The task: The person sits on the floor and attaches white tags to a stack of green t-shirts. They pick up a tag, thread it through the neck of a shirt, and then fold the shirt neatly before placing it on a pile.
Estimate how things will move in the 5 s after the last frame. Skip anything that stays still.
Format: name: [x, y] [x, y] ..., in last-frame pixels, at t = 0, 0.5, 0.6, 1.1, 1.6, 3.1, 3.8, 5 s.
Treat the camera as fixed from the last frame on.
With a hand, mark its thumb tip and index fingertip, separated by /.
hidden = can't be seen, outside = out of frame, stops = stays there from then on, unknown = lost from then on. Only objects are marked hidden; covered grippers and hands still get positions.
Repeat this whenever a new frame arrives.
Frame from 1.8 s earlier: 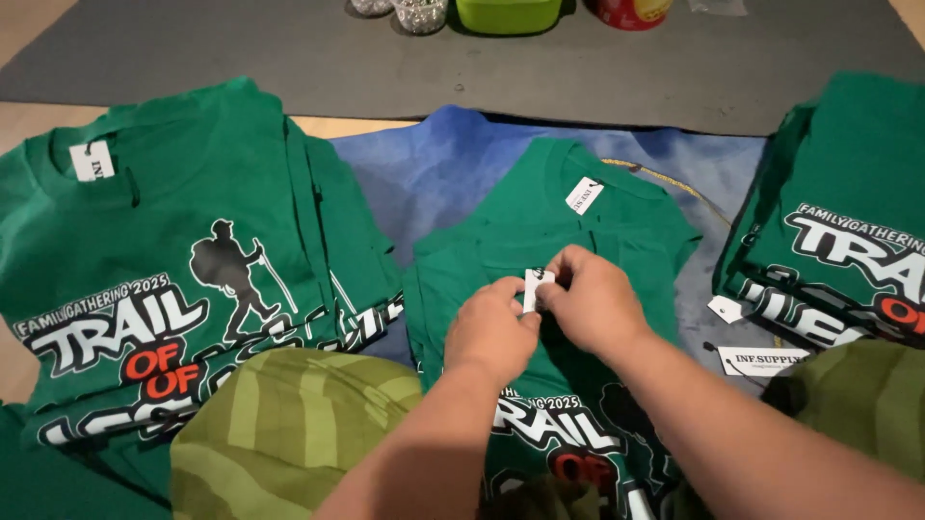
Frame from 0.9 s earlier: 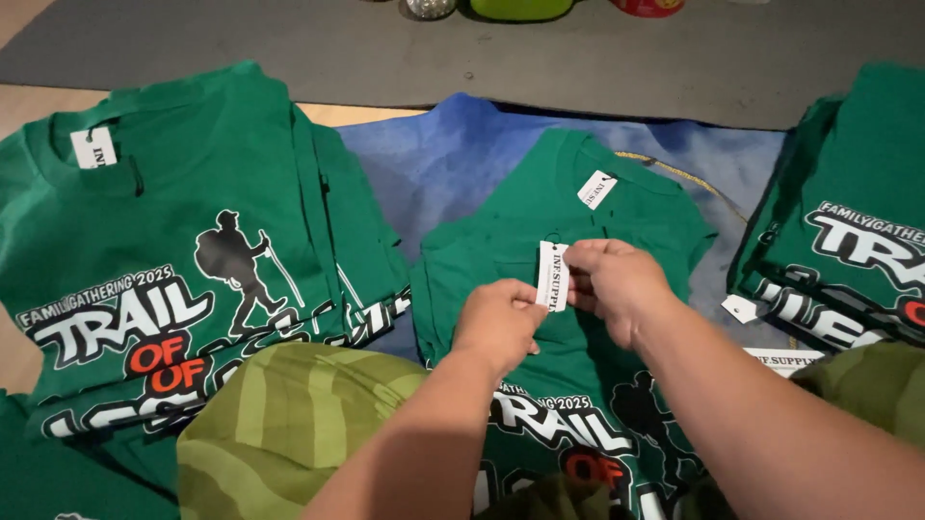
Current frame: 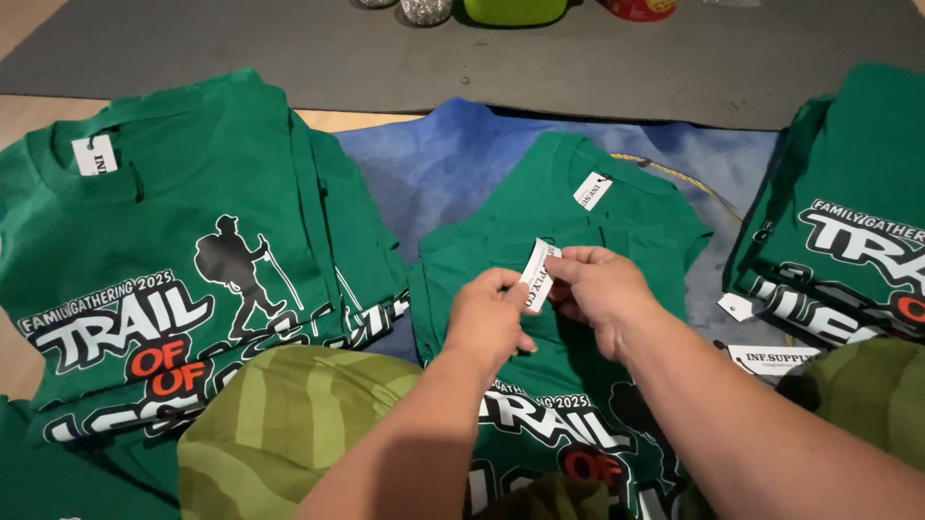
green printed t-shirt: [564, 376] [564, 376] [564, 376] [564, 376] [564, 376] [565, 377] [582, 377] [567, 389]
left hand: [522, 291]/[529, 290] [534, 306]/[536, 299] [540, 302]/[540, 295] [563, 319]/[546, 331] [520, 311]/[523, 275] [474, 324]/[459, 264] [565, 290]/[590, 250] [495, 284]/[460, 283]
right hand: [541, 258]/[560, 258] [551, 272]/[564, 263] [557, 268]/[572, 256] [555, 259]/[568, 248] [562, 293]/[564, 287] [640, 261]/[630, 245] [626, 287]/[618, 273] [618, 304]/[629, 284]

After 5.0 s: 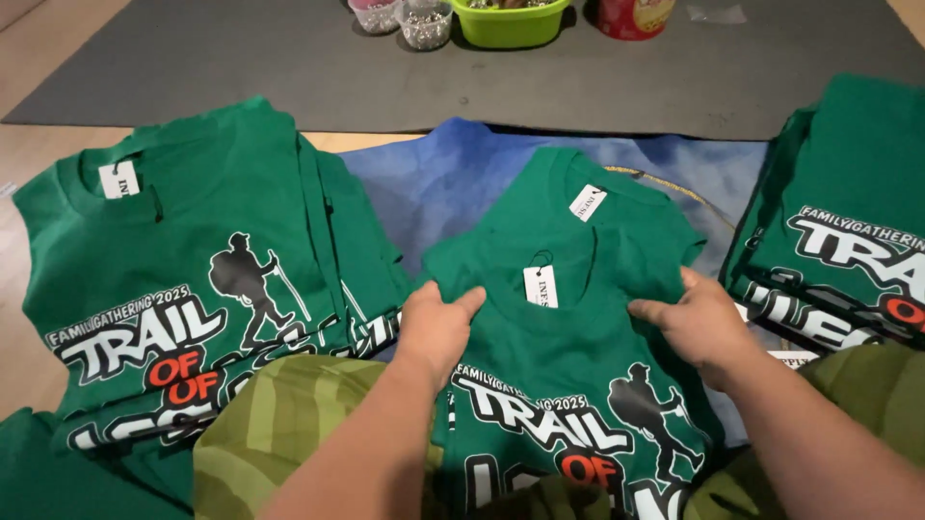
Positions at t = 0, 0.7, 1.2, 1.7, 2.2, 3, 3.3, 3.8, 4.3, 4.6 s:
white hang tag: [541, 286] [522, 268] [536, 260] stops
left hand: [498, 295]/[465, 296] [500, 319]/[453, 297] [499, 319]/[462, 307] [499, 322]/[480, 323] [490, 317]/[480, 304] [483, 322]/[479, 296] [491, 321]/[477, 303] [491, 313]/[477, 302] [486, 315]/[479, 294] [492, 316]/[473, 291]
right hand: [620, 313]/[630, 294] [530, 323]/[534, 273] [526, 319]/[556, 251] [526, 322]/[536, 259] [527, 322]/[539, 262] [528, 330]/[543, 252] [528, 334]/[541, 254] [544, 302]/[554, 258] [593, 288]/[609, 222] [582, 294]/[584, 222]

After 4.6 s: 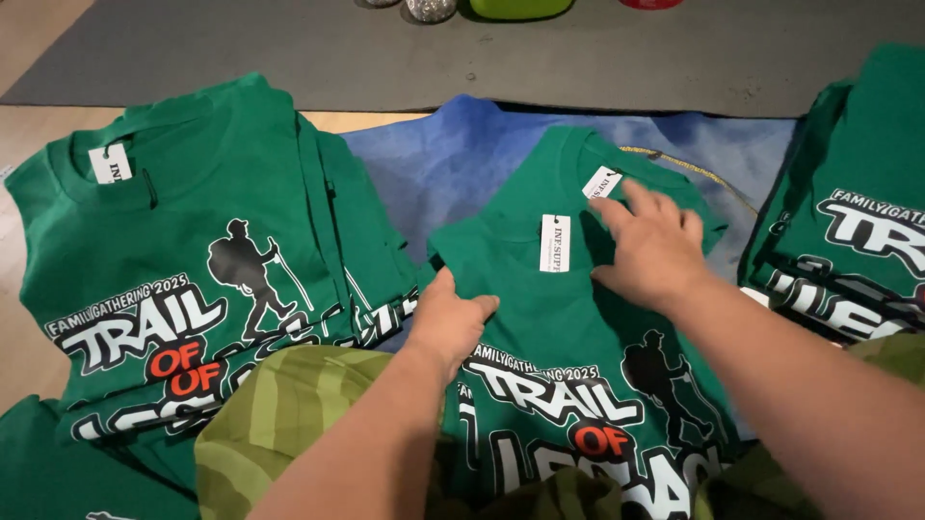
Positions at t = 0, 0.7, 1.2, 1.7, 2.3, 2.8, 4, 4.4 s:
green printed t-shirt: [581, 373] [572, 379] [577, 373] [574, 373] [570, 375] [573, 373] [379, 411] outside
left hand: [502, 301]/[482, 275] [499, 309]/[486, 290] [500, 303]/[485, 286] [481, 291]/[474, 261] [507, 296]/[492, 278] [501, 298]/[489, 284] [312, 312]/[324, 289] outside
right hand: [594, 278]/[598, 203] [601, 285]/[609, 193] [620, 282]/[629, 249] [628, 273]/[680, 234] [597, 296]/[596, 243] [591, 248]/[600, 251] [424, 292]/[412, 268] [56, 407]/[23, 352]

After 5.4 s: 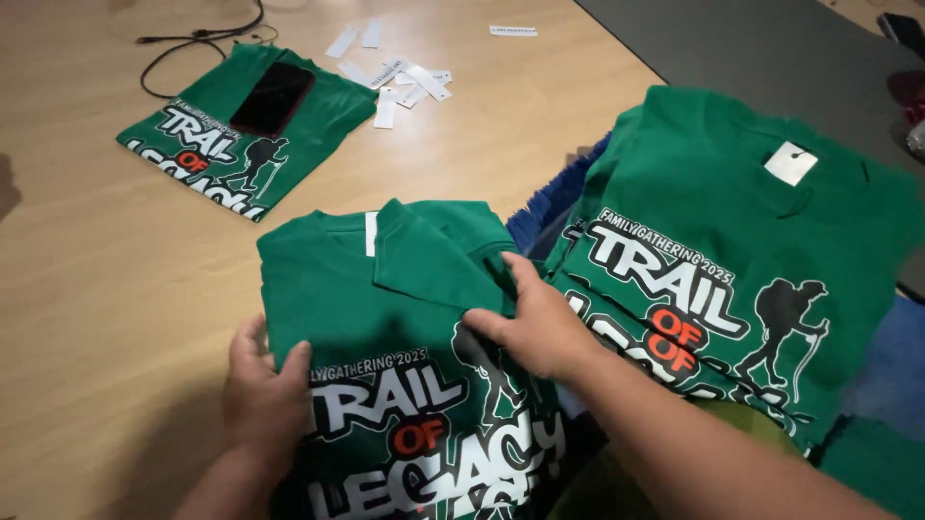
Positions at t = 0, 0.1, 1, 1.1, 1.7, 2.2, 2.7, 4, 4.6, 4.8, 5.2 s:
green printed t-shirt: [405, 368] [399, 370] [452, 304] stops
left hand: [300, 353]/[262, 322] [288, 347]/[237, 316] [420, 344]/[427, 273] [445, 338]/[426, 249] [596, 366]/[592, 288] outside outside outside outside outside outside
right hand: [473, 323]/[511, 258] [483, 329]/[494, 264] [466, 336]/[476, 271] [467, 337]/[483, 269] [652, 346]/[638, 331] outside outside outside outside outside outside

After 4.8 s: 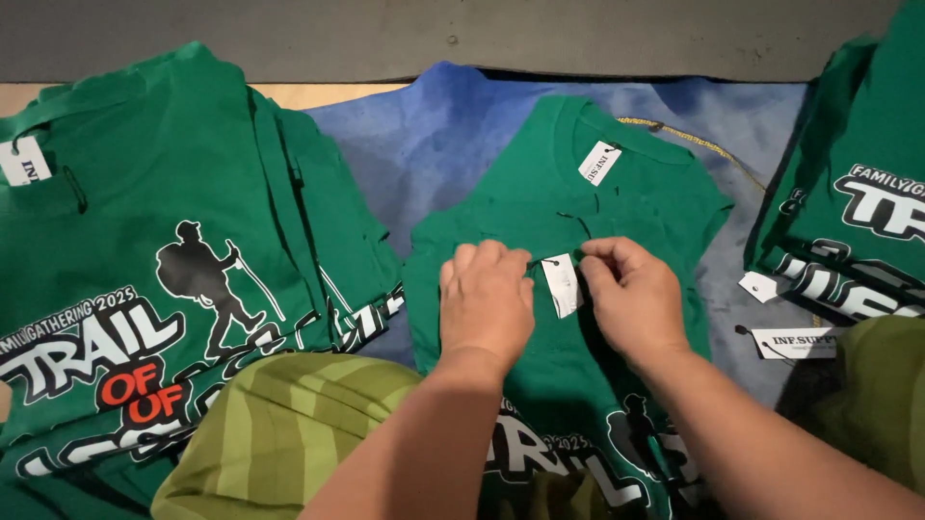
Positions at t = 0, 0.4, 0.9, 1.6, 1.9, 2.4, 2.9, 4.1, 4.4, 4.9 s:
white hang tag: [561, 285] [554, 275] [558, 278] [554, 270] [561, 282] [555, 282] [563, 275] [552, 286] [534, 296] [540, 300]
left hand: [524, 281]/[523, 264] [539, 297]/[535, 281] [530, 280]/[523, 281] [545, 300]/[548, 303] [560, 300]/[557, 279] [550, 278]/[548, 284] [565, 298]/[550, 300] [496, 299]/[477, 282] [488, 314]/[492, 315] [470, 316]/[475, 330]
right hand: [592, 269]/[585, 254] [563, 300]/[563, 282] [559, 306]/[566, 267] [572, 297]/[566, 280] [569, 307]/[566, 287] [567, 306]/[565, 285] [562, 313]/[559, 291] [561, 319]/[560, 274] [557, 316]/[558, 286] [579, 345]/[577, 330]

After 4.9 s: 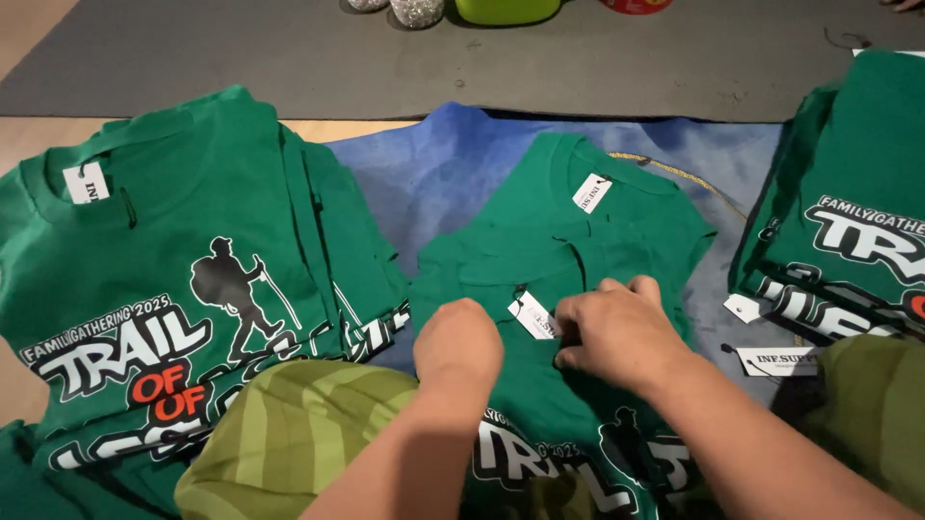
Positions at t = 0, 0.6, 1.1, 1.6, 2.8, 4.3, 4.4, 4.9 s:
green printed t-shirt: [549, 404] [549, 404] [549, 404] [549, 404] [554, 403] [582, 395] [576, 397] [561, 389]
white hang tag: [533, 316] [543, 323] [551, 328] stops
left hand: [469, 331]/[474, 346] [544, 317]/[561, 331] [494, 304]/[484, 279] [455, 324]/[422, 296] [504, 335]/[498, 304] [570, 323]/[555, 286] [506, 307]/[500, 299] [467, 305]/[453, 299]
right hand: [571, 359]/[569, 345] [569, 358]/[577, 353] [557, 348]/[553, 319] [555, 332]/[585, 280] [623, 284]/[635, 272] [620, 316]/[611, 296] [626, 309]/[620, 290] [653, 287]/[657, 293]

